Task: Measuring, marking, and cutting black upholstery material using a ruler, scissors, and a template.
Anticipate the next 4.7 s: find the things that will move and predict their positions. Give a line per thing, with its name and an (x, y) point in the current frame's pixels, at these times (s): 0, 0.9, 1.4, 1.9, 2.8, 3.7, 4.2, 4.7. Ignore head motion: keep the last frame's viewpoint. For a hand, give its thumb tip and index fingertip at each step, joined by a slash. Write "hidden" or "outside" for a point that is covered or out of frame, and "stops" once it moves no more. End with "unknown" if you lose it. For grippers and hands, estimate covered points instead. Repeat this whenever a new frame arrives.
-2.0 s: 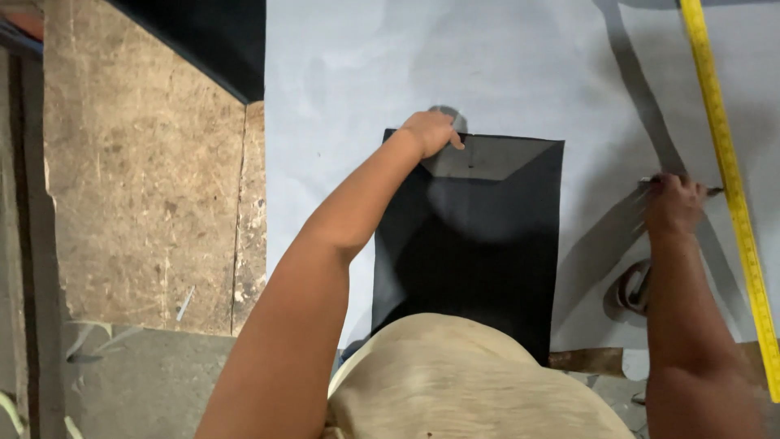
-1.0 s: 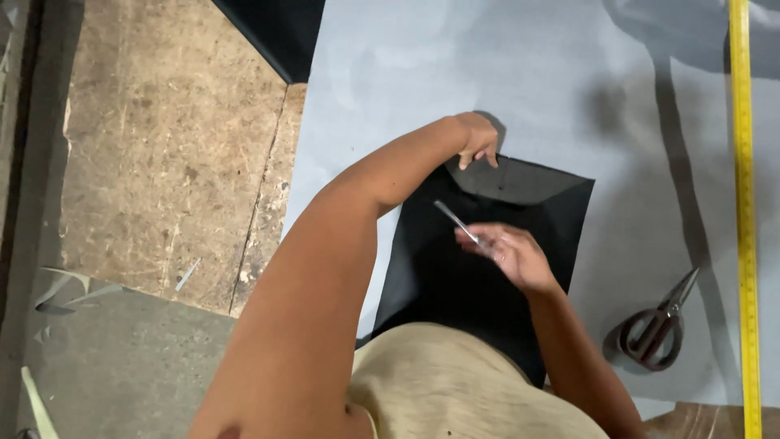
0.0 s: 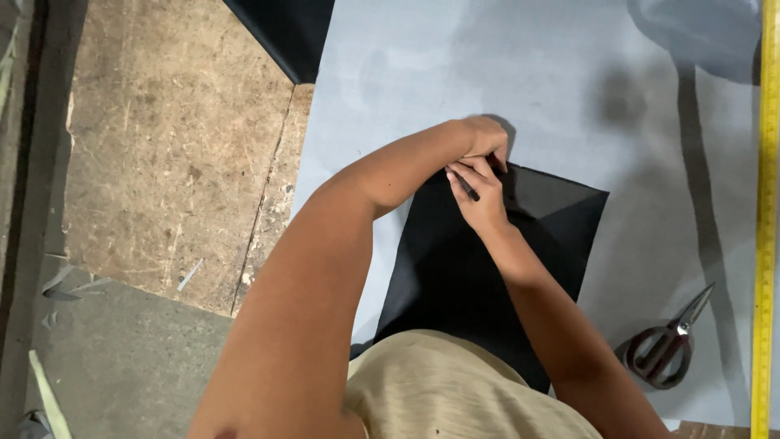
black and silver pen: (463, 184) (460, 180) (511, 223) (524, 221) (635, 208) (683, 264) (593, 293) (602, 226)
checkered trapezoid template: (518, 188) (517, 187) (512, 182) (516, 180) (519, 181) (530, 207) (507, 259) (519, 196)
left hand: (489, 174)/(495, 171) (487, 172)/(498, 169) (471, 165)/(506, 166) (502, 176)/(512, 174) (491, 171)/(513, 180) (478, 208)/(503, 191) (431, 255)/(443, 245) (446, 196)/(453, 190)
right hand: (447, 172)/(448, 163) (448, 168)/(446, 162) (499, 219)/(495, 214) (512, 215)/(510, 209) (630, 199)/(629, 196) (657, 260)/(666, 250) (560, 299)/(567, 293) (575, 233)/(581, 227)

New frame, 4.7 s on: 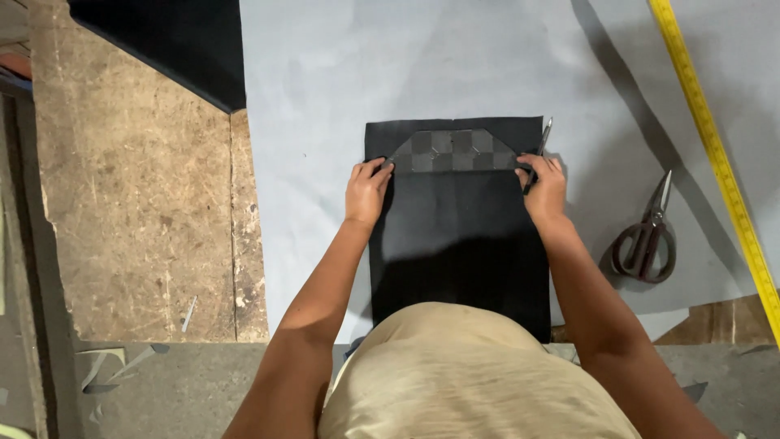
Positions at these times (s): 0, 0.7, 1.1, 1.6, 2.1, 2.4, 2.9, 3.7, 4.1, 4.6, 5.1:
black and silver pen: (539, 152) (540, 140) (539, 139) (539, 140) (538, 138) (545, 132) (525, 113) (506, 123) (388, 132) (507, 64) (565, 190)
checkered trapezoid template: (453, 151) (453, 139) (452, 137) (453, 136) (451, 134) (452, 137) (453, 138) (452, 137) (458, 135) (451, 140) (464, 218)
left hand: (389, 174)/(393, 166) (388, 164)/(393, 156) (387, 163)/(392, 155) (386, 162)/(393, 155) (467, 176)/(470, 152) (472, 183)/(471, 155) (472, 183)/(472, 155) (471, 182)/(473, 154) (469, 178)/(466, 158) (462, 165)/(461, 141) (424, 228)/(437, 219)
right hand: (519, 168)/(520, 160) (517, 154)/(520, 146) (517, 151)/(521, 145) (516, 153)/(521, 145) (515, 155)/(519, 148) (534, 135)/(534, 123) (518, 104)/(507, 111) (494, 124)/(494, 130) (383, 121)/(385, 141) (496, 60)/(491, 59) (525, 213)/(541, 201)

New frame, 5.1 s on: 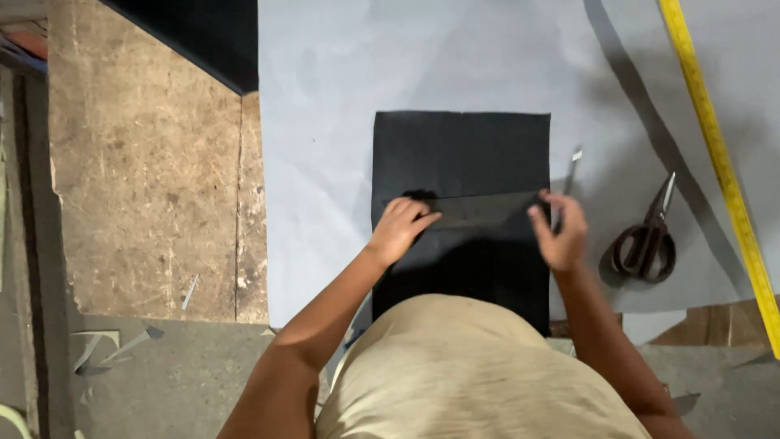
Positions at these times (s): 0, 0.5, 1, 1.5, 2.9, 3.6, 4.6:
black and silver pen: (568, 187) (532, 195) (539, 158) stops
checkered trapezoid template: (467, 211) (452, 209) (459, 178) (460, 175) stops
left hand: (426, 220)/(440, 211) (418, 225)/(422, 209) (421, 197)/(418, 175) (422, 193)/(420, 172) (425, 183)/(421, 170) (425, 185)/(434, 172) (430, 191)/(432, 168)
right hand: (527, 209)/(544, 197) (484, 235)/(510, 214) (483, 202)/(514, 177) (484, 199)/(514, 174) stops

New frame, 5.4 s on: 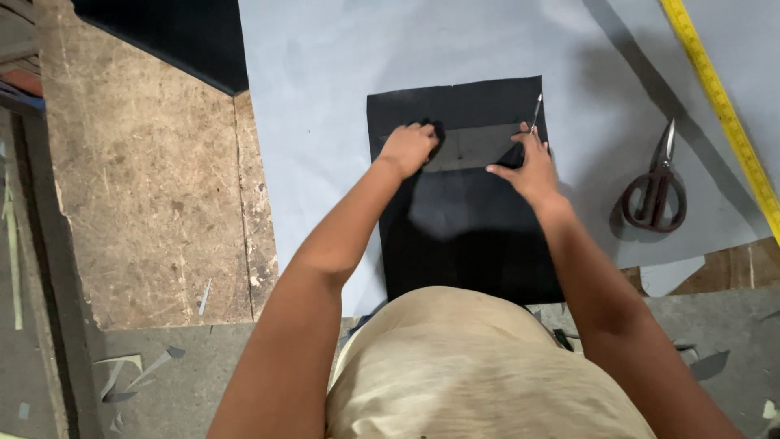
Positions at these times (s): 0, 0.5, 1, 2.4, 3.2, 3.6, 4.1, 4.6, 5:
black and silver pen: (535, 121) (479, 173) (409, 171) (552, 156) (514, 167) (589, 154) (559, 193) (552, 145) (554, 128)
checkered trapezoid template: (461, 148) (465, 149) (471, 152) (455, 144) (456, 145) (464, 154) (456, 204) (454, 160) (454, 150)
left hand: (426, 159)/(434, 147) (421, 150)/(455, 143) (429, 148)/(457, 144) (432, 143)/(460, 144) (428, 144)/(460, 145) (418, 174)/(439, 131) (395, 240)/(398, 225) (386, 186)/(391, 180) (387, 179)/(393, 172)
right hand: (488, 169)/(514, 141) (479, 182)/(470, 172) (399, 166)/(391, 158) (554, 155)/(538, 155) (508, 172)/(499, 178) (567, 162)/(560, 157) (525, 224)/(532, 212) (523, 172)/(528, 165) (521, 158)/(525, 152)

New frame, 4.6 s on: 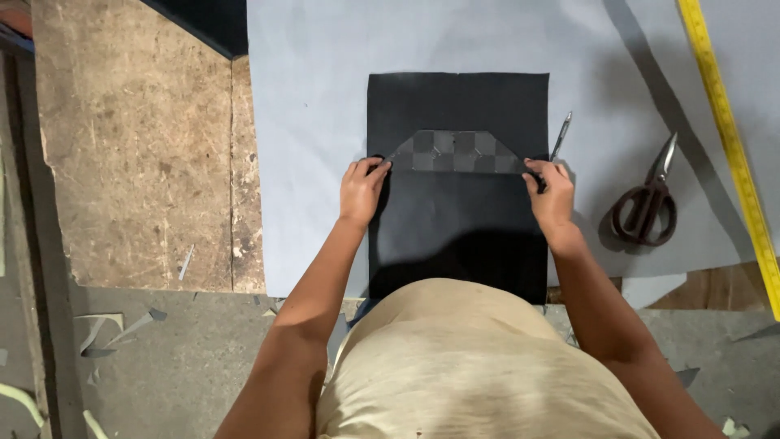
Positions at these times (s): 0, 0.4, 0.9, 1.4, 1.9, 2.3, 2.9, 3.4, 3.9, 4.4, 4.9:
black and silver pen: (556, 148) (560, 130) (561, 123) (563, 124) (561, 126) (562, 129) stops
left hand: (384, 171)/(389, 165) (386, 164)/(392, 157) (385, 163)/(392, 154) (383, 163)/(393, 153) (383, 163)/(392, 153) (382, 163)/(393, 153) (383, 164)/(393, 154) (382, 166)/(395, 154) (383, 165)/(396, 155) (382, 165)/(395, 155) (451, 176)/(456, 154)
right hand: (523, 172)/(529, 165) (523, 157)/(528, 151) (525, 150)/(530, 148) (525, 151)/(529, 145) (525, 152)/(531, 149) (525, 154)/(531, 150) stops

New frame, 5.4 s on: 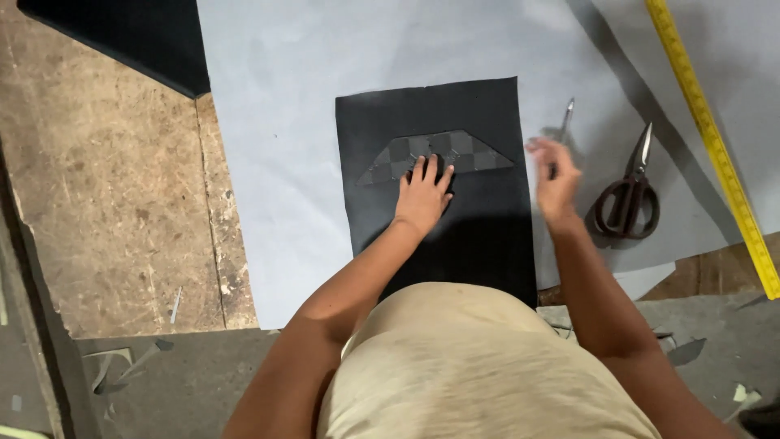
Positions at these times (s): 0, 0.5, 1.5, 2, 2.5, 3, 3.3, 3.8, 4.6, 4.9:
black and silver pen: (562, 133) (520, 126) (508, 142) (362, 164) (420, 106) (498, 138) (504, 226) (506, 182) (560, 232) (569, 231)
checkered trapezoid template: (434, 155) (431, 154) (430, 155) (434, 153) (427, 156) (434, 171) (438, 231) (438, 202) stops
black rectangular upholstery sheet: (453, 200) (453, 200) (453, 200) (453, 200) (453, 200) (453, 200) (453, 200) (453, 200) (434, 178) (437, 184)
left hand: (450, 196)/(451, 169) (452, 196)/(450, 167) (451, 199)/(451, 168) (451, 198)/(450, 171) (450, 200)/(449, 170) (396, 198)/(392, 154) (393, 252)/(400, 241) (400, 224)/(393, 208) (371, 268)/(349, 248) (375, 278)/(357, 263)
right hand: (538, 149)/(537, 141) (515, 120)/(505, 117) (491, 138)/(490, 137) (356, 163)/(356, 170) (410, 106)/(406, 108) (470, 179)/(481, 157) (475, 260)/(488, 241) (477, 217)/(487, 195) (518, 246)/(539, 238) (540, 242)/(554, 238)

